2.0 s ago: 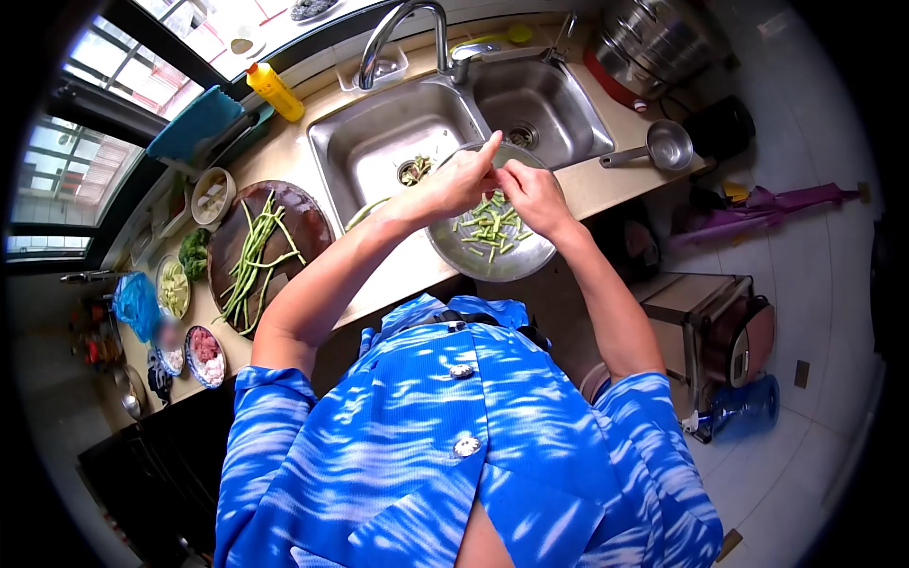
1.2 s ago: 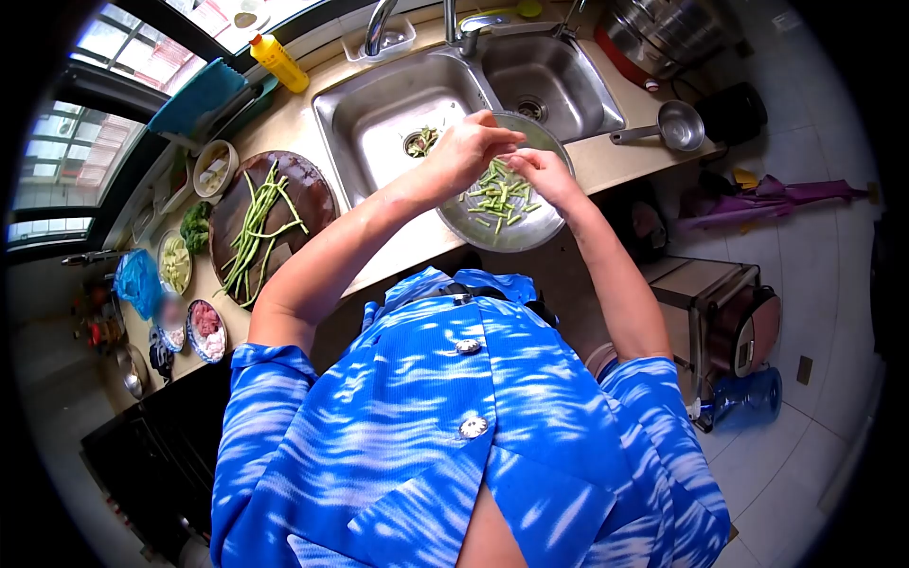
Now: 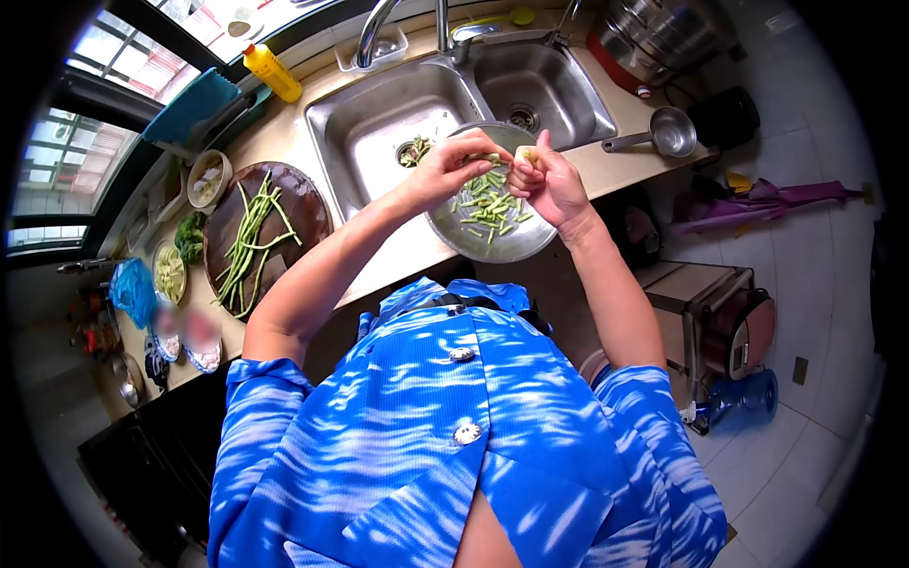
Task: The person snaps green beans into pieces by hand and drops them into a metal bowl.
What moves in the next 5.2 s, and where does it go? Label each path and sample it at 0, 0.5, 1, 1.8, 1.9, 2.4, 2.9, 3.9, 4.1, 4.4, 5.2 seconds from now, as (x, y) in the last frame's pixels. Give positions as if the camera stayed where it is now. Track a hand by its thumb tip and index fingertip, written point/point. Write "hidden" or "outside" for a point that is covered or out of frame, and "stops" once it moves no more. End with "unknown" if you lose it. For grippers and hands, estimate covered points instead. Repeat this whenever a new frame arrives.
left hand: (495, 166)/(506, 164) (504, 173)/(517, 136) (498, 159)/(499, 156) (497, 165)/(498, 144) (501, 160)/(500, 156) (499, 153)/(498, 149) (503, 169)/(506, 148) (491, 158)/(506, 153) (496, 180)/(514, 150) (502, 179)/(501, 172) (492, 146)/(499, 150)
right hand: (542, 130)/(532, 171) (495, 154)/(500, 162) (504, 147)/(509, 163) (504, 149)/(512, 164) (505, 145)/(507, 160) (520, 141)/(517, 158) (500, 158)/(508, 167) (513, 187)/(521, 183) (509, 178)/(513, 167) (507, 167)/(510, 168) (510, 158)/(506, 178)

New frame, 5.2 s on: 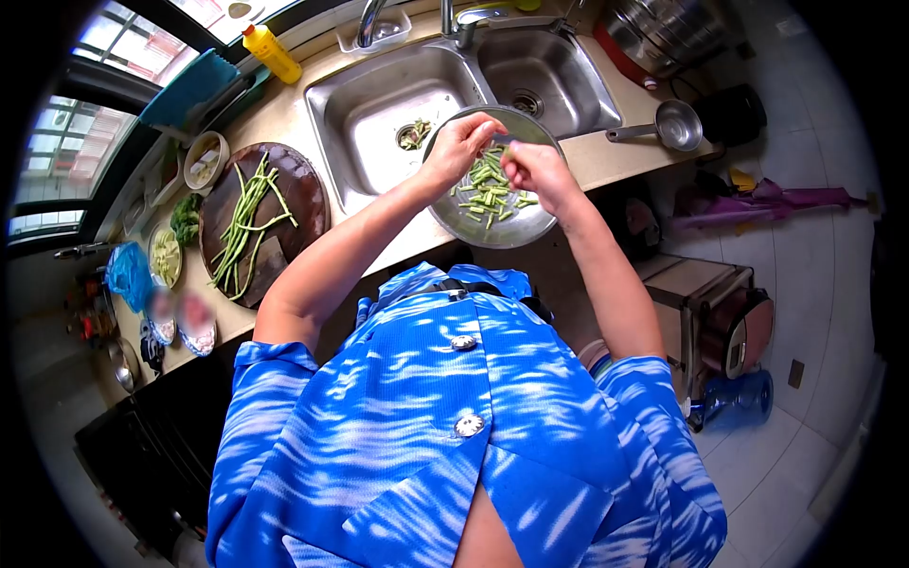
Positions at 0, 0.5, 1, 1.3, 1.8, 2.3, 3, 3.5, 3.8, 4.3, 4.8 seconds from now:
long green bean: (261, 237) (261, 237) (261, 237) (261, 237) (261, 237) (261, 237) (261, 237) (261, 237) (260, 257) (256, 241) (259, 239)
left hand: (493, 129)/(501, 133) (501, 148)/(503, 133) (498, 125)/(503, 144) (487, 134)/(506, 153) (500, 155)/(495, 165) (510, 142)/(504, 149) (478, 164)/(486, 145) (284, 210)/(285, 202) (271, 231)/(269, 222) (251, 237)/(251, 232) (256, 236)/(254, 231)
right hand: (512, 142)/(507, 163) (501, 143)/(510, 153) (514, 138)/(509, 153) (517, 150)/(510, 130) (506, 153)/(510, 150) (512, 129)/(512, 144) (511, 151)/(505, 157) (501, 159)/(500, 160) (461, 158)/(459, 160) (396, 173)/(395, 174) (357, 190)/(358, 192)

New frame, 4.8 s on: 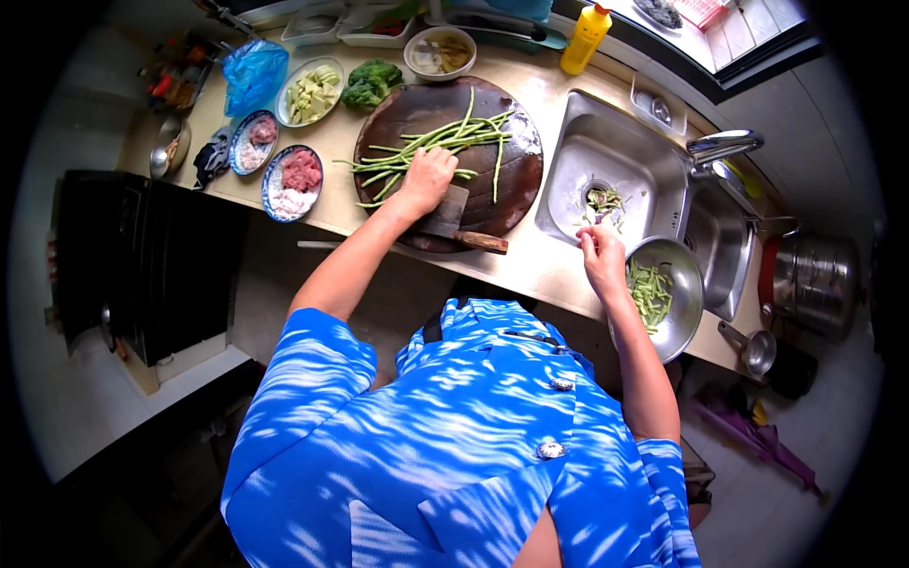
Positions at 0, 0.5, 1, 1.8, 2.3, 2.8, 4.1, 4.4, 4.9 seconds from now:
long green bean: (432, 168) (516, 130) (625, 230) (676, 284) (682, 287) (662, 296) (650, 294) (658, 292) (685, 298)
left hand: (448, 172)/(451, 166) (529, 136)/(537, 128) (662, 244)/(664, 244) (690, 306)/(693, 302) (703, 307)/(715, 307) (685, 305)/(718, 281) (679, 301)/(714, 291) (682, 305)/(705, 294) (699, 317)/(702, 314)
right hand: (584, 235)/(581, 235) (610, 190)/(617, 166) (681, 264)/(695, 249) (699, 311)/(696, 316) (681, 311)/(672, 306) (709, 302)/(700, 308) (701, 307)/(686, 306) (695, 308)/(690, 316) (707, 309)/(695, 323)

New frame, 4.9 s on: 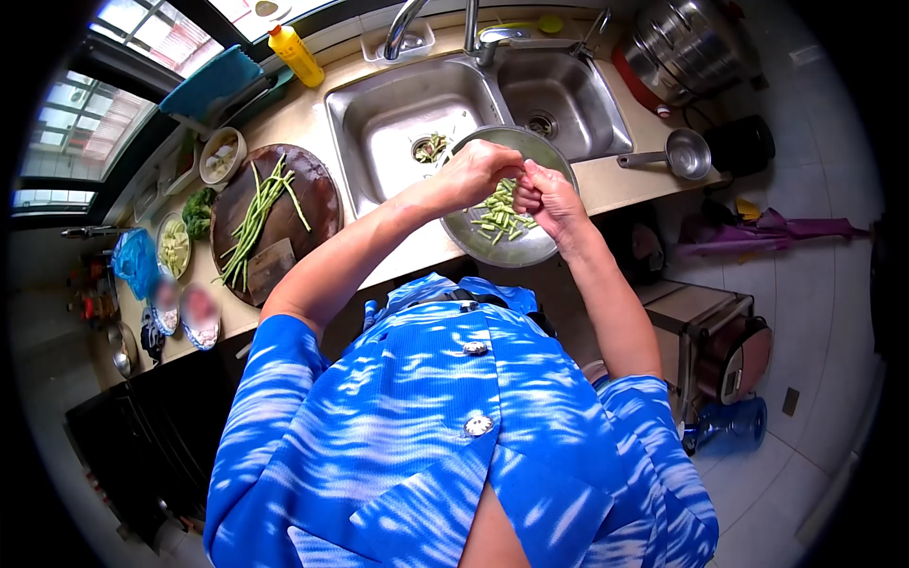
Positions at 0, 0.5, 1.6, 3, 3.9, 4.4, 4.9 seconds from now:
left hand: (518, 175)/(518, 170) (502, 151)/(506, 149) (512, 178)/(505, 178) (519, 177)/(510, 190) (517, 156)/(527, 170) (510, 171)/(518, 159) (516, 190)/(516, 195)
right hand: (526, 160)/(526, 183) (540, 152)/(540, 177) (516, 167)/(515, 181) (526, 170)/(529, 173) (519, 189)/(511, 187) (515, 174)/(520, 182) (524, 179)/(530, 188)

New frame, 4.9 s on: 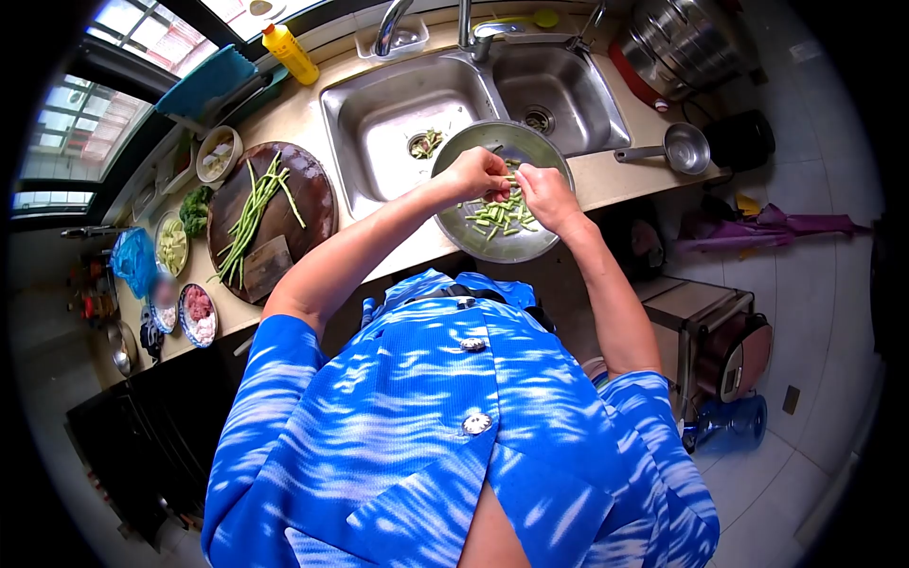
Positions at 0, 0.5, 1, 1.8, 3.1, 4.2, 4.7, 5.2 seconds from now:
long green bean: (291, 202) (291, 202) (291, 202) (291, 202) (291, 202) (279, 189) (276, 199) (171, 163)
left hand: (509, 185)/(509, 189) (517, 175)/(517, 170) (504, 150)/(516, 162) (513, 174)/(516, 170) (508, 173)/(500, 171) (304, 202)/(306, 195) (274, 205)/(277, 193) (173, 164)/(172, 154)
right hand: (516, 174)/(523, 183) (530, 159)/(528, 177) (527, 172)/(528, 168) (519, 163)/(520, 183) (515, 174)/(516, 186) (494, 184)/(500, 190) (417, 180)/(424, 185) (403, 164)/(406, 170)

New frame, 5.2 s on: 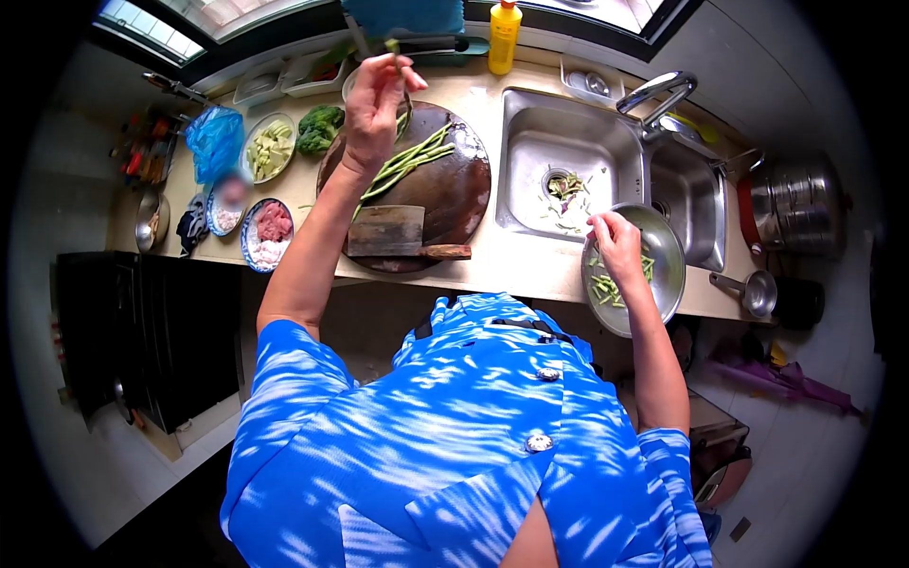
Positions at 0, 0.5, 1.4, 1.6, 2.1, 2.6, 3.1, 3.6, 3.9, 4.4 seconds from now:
long green bean: (396, 71) (588, 199) (682, 250) (676, 247) (688, 250) (678, 250) (683, 249) (691, 258) (683, 252) (679, 253)
left hand: (403, 74)/(409, 63) (618, 203)/(617, 215) (681, 256)/(682, 253) (677, 253)/(681, 249) (685, 254)/(701, 256) (664, 249)/(718, 222) (688, 258)/(684, 255) (694, 261)/(709, 261) (671, 254)/(723, 234) (677, 255)/(682, 254)
right hand: (597, 218)/(592, 222) (637, 217)/(647, 185) (702, 247)/(697, 278) (688, 244)/(680, 267) (703, 245)/(699, 266) (704, 253)/(689, 247) (697, 255)/(687, 261) (692, 259)/(685, 274) (699, 258)/(683, 257) (692, 254)/(683, 261)

